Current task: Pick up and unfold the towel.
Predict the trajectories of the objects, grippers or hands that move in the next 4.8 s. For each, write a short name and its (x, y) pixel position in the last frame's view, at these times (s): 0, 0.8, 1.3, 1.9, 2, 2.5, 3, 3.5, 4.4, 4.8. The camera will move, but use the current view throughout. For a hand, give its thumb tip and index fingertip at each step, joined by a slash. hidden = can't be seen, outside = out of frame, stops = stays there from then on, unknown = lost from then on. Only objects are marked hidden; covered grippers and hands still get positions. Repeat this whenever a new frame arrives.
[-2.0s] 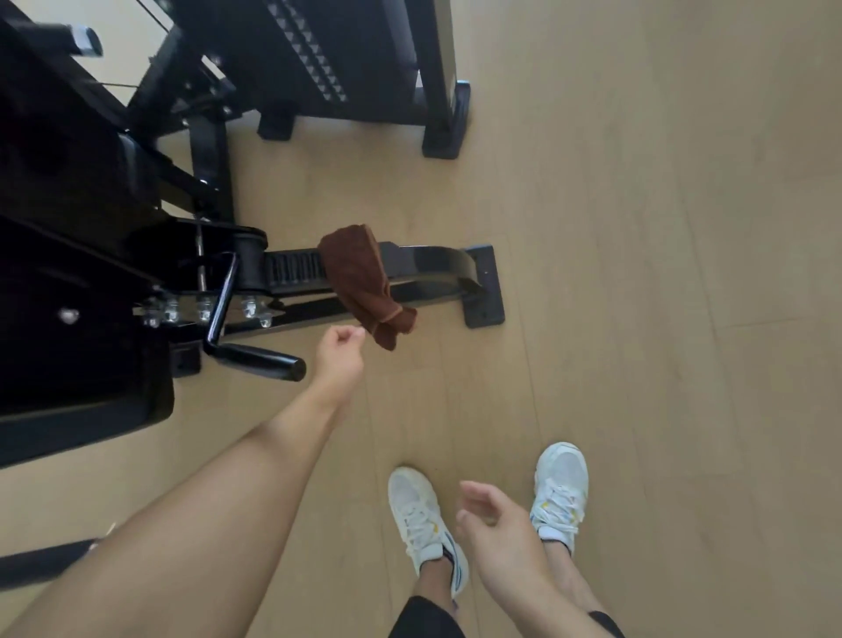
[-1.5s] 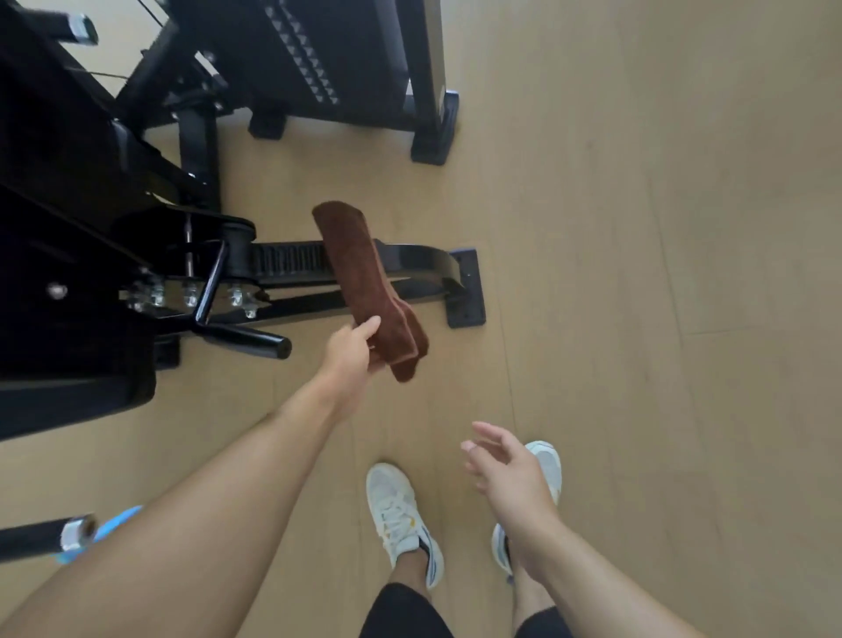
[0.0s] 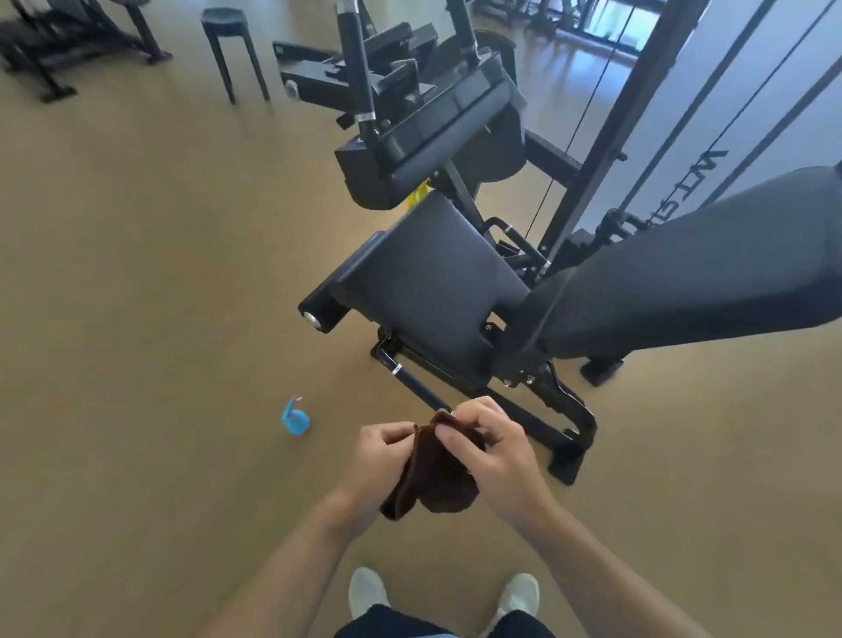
brown towel: (435, 471) (457, 487) (477, 465) (477, 443) (469, 434) (432, 444) (477, 433) (482, 494) (463, 491) (436, 470)
left hand: (430, 430)/(442, 447) (437, 396)/(460, 394) (460, 406)/(486, 411) (489, 380)/(495, 390) (470, 373)/(478, 380) (384, 376)/(385, 378) (369, 417)/(364, 423) (456, 435)/(458, 448) (448, 467)/(404, 419) (428, 441)/(403, 435)
right hand: (436, 429)/(439, 432) (453, 384)/(455, 391) (481, 403)/(490, 401) (491, 471)/(489, 439) (495, 480)/(487, 446) (524, 435)/(525, 433) (569, 370)/(560, 373) (492, 421)/(490, 427) (476, 426)/(459, 432) (479, 384)/(463, 389)

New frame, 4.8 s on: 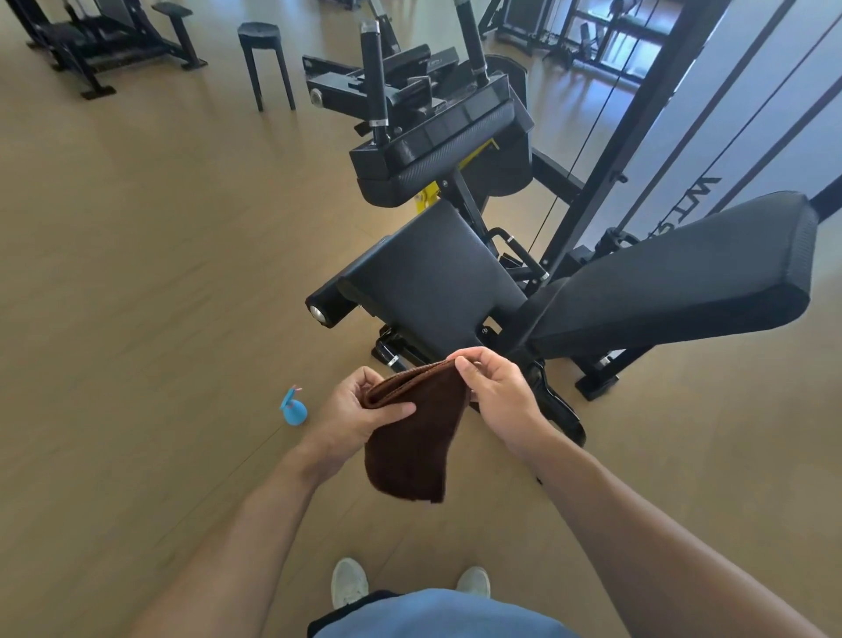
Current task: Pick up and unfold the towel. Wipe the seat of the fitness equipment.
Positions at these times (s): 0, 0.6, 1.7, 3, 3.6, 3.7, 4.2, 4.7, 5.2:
brown towel: (416, 431) (430, 408) (434, 257) (415, 252) (391, 292) (409, 272) (441, 261) (436, 289) (439, 271)
left hand: (411, 404)/(389, 398) (383, 374)/(395, 380) (415, 280)/(418, 278) (365, 252)/(351, 251) (364, 250)/(350, 245) (368, 251)/(350, 245) (368, 255)/(349, 247) (429, 293)/(430, 287) (428, 313)/(432, 297)
right hand: (461, 359)/(446, 363) (433, 351)/(421, 360) (449, 272)/(445, 271) (402, 258)/(408, 245) (381, 305)/(378, 289) (398, 285)/(401, 270) (431, 270)/(444, 267) (433, 297)/(443, 273) (444, 279)/(444, 263)

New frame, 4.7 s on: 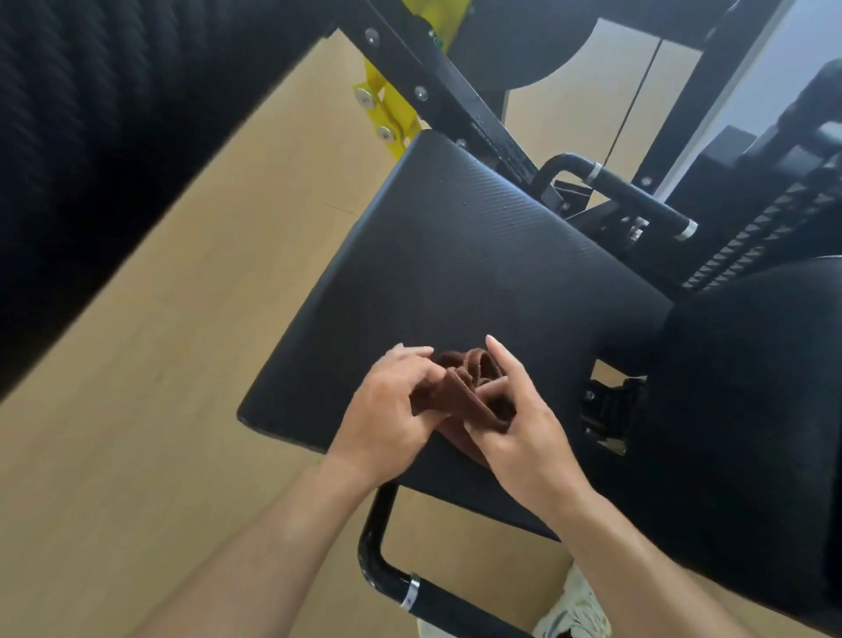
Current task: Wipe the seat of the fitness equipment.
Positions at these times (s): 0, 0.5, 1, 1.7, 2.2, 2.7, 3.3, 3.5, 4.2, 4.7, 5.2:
brown towel: (464, 395) (462, 434) (524, 351) (483, 199) (458, 195) (529, 278) (557, 277) (587, 313) (594, 280) (473, 180) (629, 300)
left hand: (450, 406)/(448, 393) (460, 532)/(461, 475) (452, 340)/(458, 307) (442, 295)/(427, 257) stops
right hand: (461, 417)/(471, 348) (485, 443)/(473, 417) (477, 357)/(523, 316) (452, 180)/(450, 153) (426, 190)/(423, 157) (496, 303)/(504, 266) (542, 273)/(561, 241) (557, 315)/(587, 286) (610, 257)/(613, 255) (482, 199)/(473, 177) (625, 301)/(651, 283)

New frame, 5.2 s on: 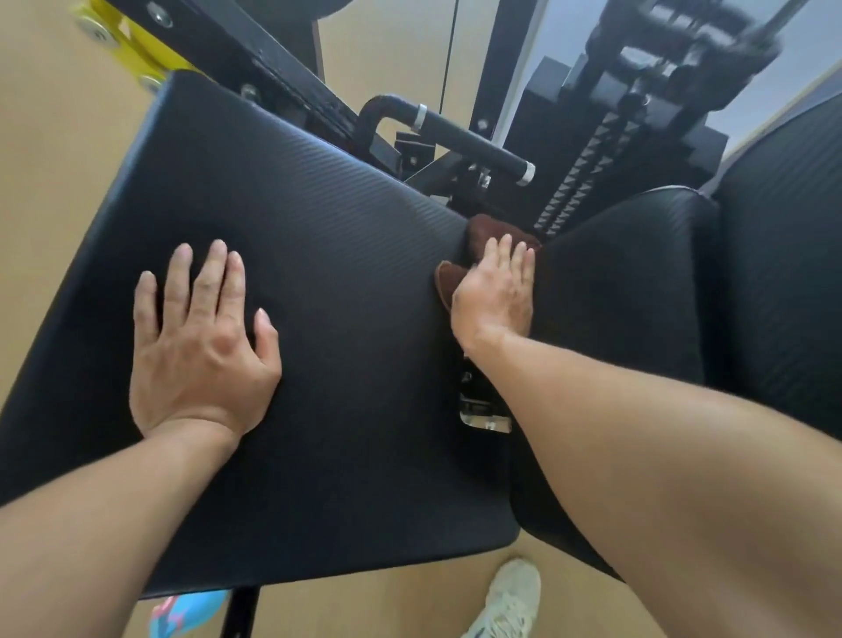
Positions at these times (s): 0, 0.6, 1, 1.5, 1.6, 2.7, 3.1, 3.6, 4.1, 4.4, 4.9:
brown towel: (487, 260) (459, 232) (351, 372) (471, 468) (473, 471) (291, 532) outside (64, 515) (77, 408) (34, 361) (93, 273)
left hand: (257, 312)/(219, 257) (254, 308)/(218, 249) (256, 309)/(222, 249) (258, 313)/(226, 251) (259, 313)/(227, 252) (267, 476)/(264, 428) outside outside outside outside outside/(47, 305)
right hand: (483, 264)/(505, 237) (470, 207)/(468, 213) (290, 448)/(305, 404) (469, 526)/(490, 465) (475, 527)/(498, 474) (277, 598)/(360, 527) outside outside/(103, 437) (14, 430)/(70, 321) (42, 367)/(82, 264) (77, 302)/(109, 200)

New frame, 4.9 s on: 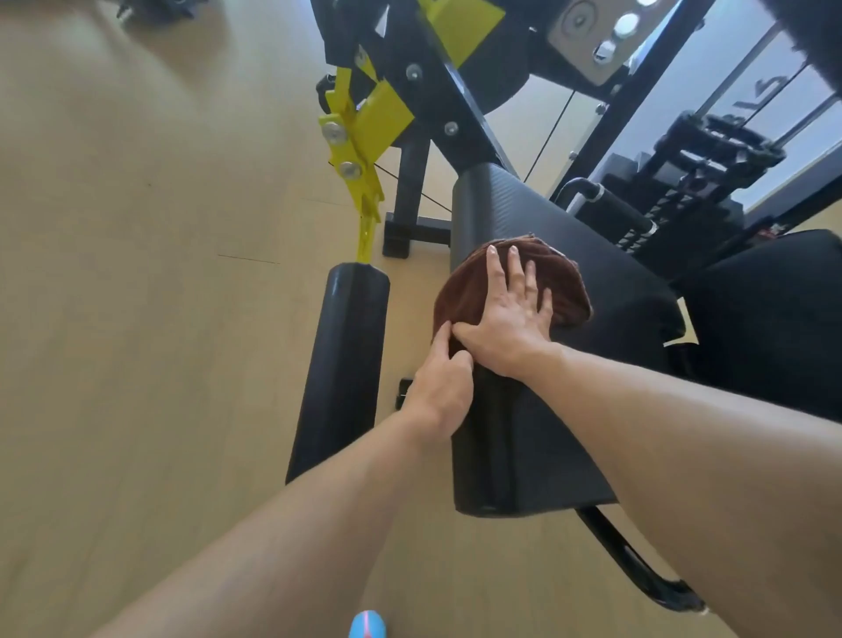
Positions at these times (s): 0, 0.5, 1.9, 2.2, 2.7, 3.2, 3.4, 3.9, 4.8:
brown towel: (508, 289) (503, 256) (476, 204) (466, 196) (479, 251) (479, 382) (488, 475) (508, 469) (691, 393)
left hand: (465, 350)/(450, 316) (462, 329)/(452, 296) (501, 313)/(444, 306) (503, 309)/(450, 306) (511, 362)/(463, 336) (414, 594)/(401, 553) outside/(409, 581) outside/(493, 579) (560, 397)/(518, 367)
right hand: (454, 316)/(496, 244) (454, 279)/(488, 212) (457, 196)/(468, 155) (471, 178)/(474, 149) (475, 264)/(463, 222) (468, 394)/(454, 352) (482, 505)/(456, 448) (499, 528)/(494, 437) (682, 424)/(650, 390)

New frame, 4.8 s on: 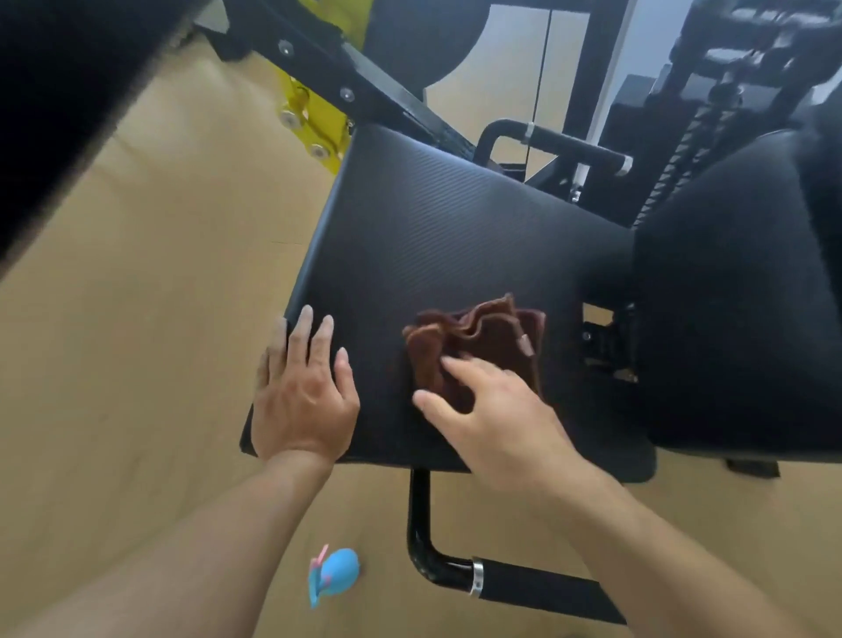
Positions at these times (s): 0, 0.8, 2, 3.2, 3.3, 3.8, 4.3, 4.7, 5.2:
brown towel: (476, 353) (437, 421) (510, 239) (586, 215) (584, 218) (435, 343) (564, 391) (407, 288) (590, 416)
left hand: (339, 352)/(322, 323) (326, 361)/(318, 322) (367, 353)/(401, 301) (453, 310)/(432, 264) (455, 309)/(434, 261) (360, 227)/(380, 231) (314, 291)/(329, 270) (327, 259)/(352, 236) (471, 372)/(489, 351)
right hand: (430, 384)/(441, 349) (398, 480)/(374, 421) (478, 233)/(482, 204) (580, 200)/(588, 197) (579, 203)/(591, 196) (409, 328)/(408, 302) (564, 375)/(586, 358) (366, 276)/(376, 243) (578, 397)/(597, 373)

